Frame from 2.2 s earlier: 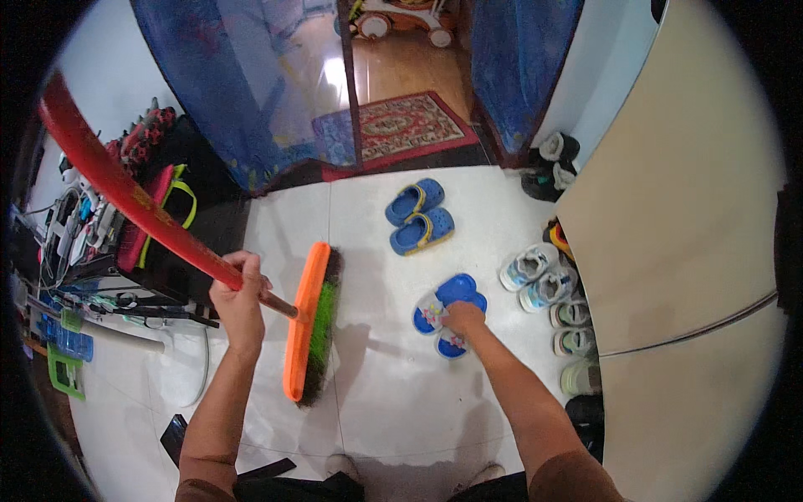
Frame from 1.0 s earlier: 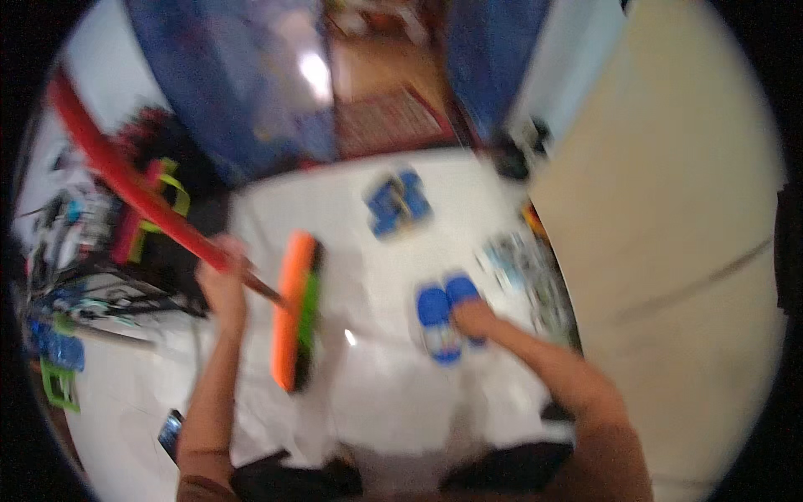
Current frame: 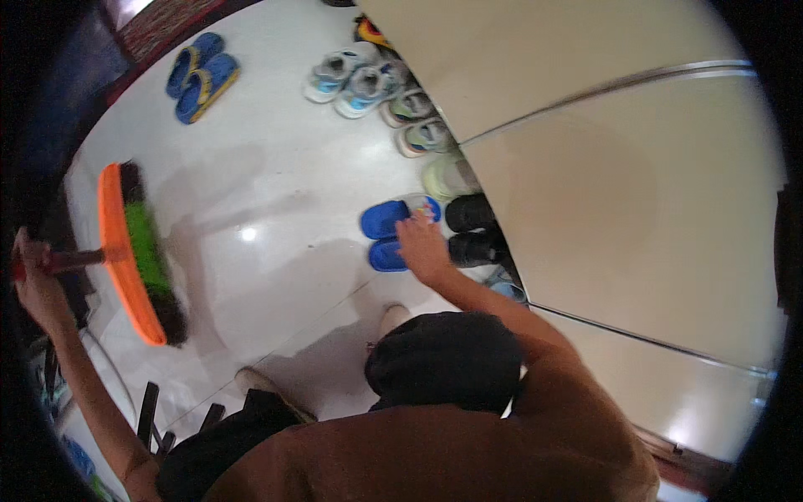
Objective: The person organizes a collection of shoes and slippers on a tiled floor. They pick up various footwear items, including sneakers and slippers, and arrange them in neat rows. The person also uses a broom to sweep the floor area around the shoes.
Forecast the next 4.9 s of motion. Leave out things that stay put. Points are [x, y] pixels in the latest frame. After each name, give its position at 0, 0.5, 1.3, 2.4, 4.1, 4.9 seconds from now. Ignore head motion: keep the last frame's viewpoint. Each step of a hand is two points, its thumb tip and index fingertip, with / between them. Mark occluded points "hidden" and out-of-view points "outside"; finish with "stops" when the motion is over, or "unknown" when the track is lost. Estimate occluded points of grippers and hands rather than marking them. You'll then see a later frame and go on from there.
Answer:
orange broom with red handle and green bristles: [110, 254] [108, 254] [101, 257] [87, 248] [104, 251] [106, 250]
pair of blue slide slippers: [398, 232] [399, 235] [379, 186] [384, 207] [421, 295] [399, 201]
right hand: [404, 242]/[402, 226] [405, 237]/[407, 230] [390, 183]/[391, 182] [396, 210]/[397, 207] [438, 305]/[437, 300] [410, 210]/[410, 204]

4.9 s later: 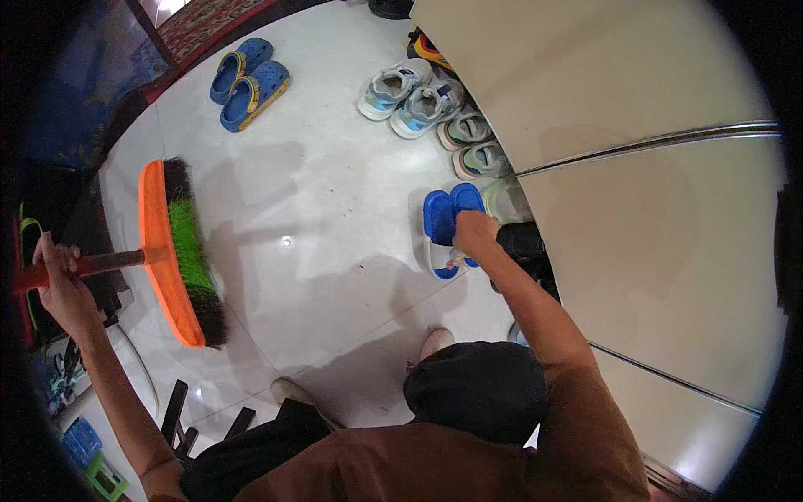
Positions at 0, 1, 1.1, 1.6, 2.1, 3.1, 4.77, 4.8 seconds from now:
orange broom with red handle and green bristles: [148, 256] [280, 230] [345, 231] [263, 190] [137, 253] [126, 232] [115, 238] [114, 240]
pair of blue slide slippers: [452, 226] [480, 248] [486, 252] [463, 247] [465, 241] [452, 240] [444, 203] [444, 203]
pair of blue clogs with yellow straps: [248, 84] [248, 84] [248, 84] [248, 84] [248, 84] [248, 84] [270, 93] [266, 94]
left hand: [53, 246]/[56, 234] [118, 188]/[139, 184] [200, 138]/[223, 145] [133, 111]/[139, 124] unknown
right hand: [463, 236]/[463, 230] [491, 263]/[493, 254] [495, 266]/[497, 256] [475, 258]/[475, 249] [482, 255]/[482, 248] [470, 223]/[472, 214] [266, 96]/[269, 87] [264, 95]/[266, 86]

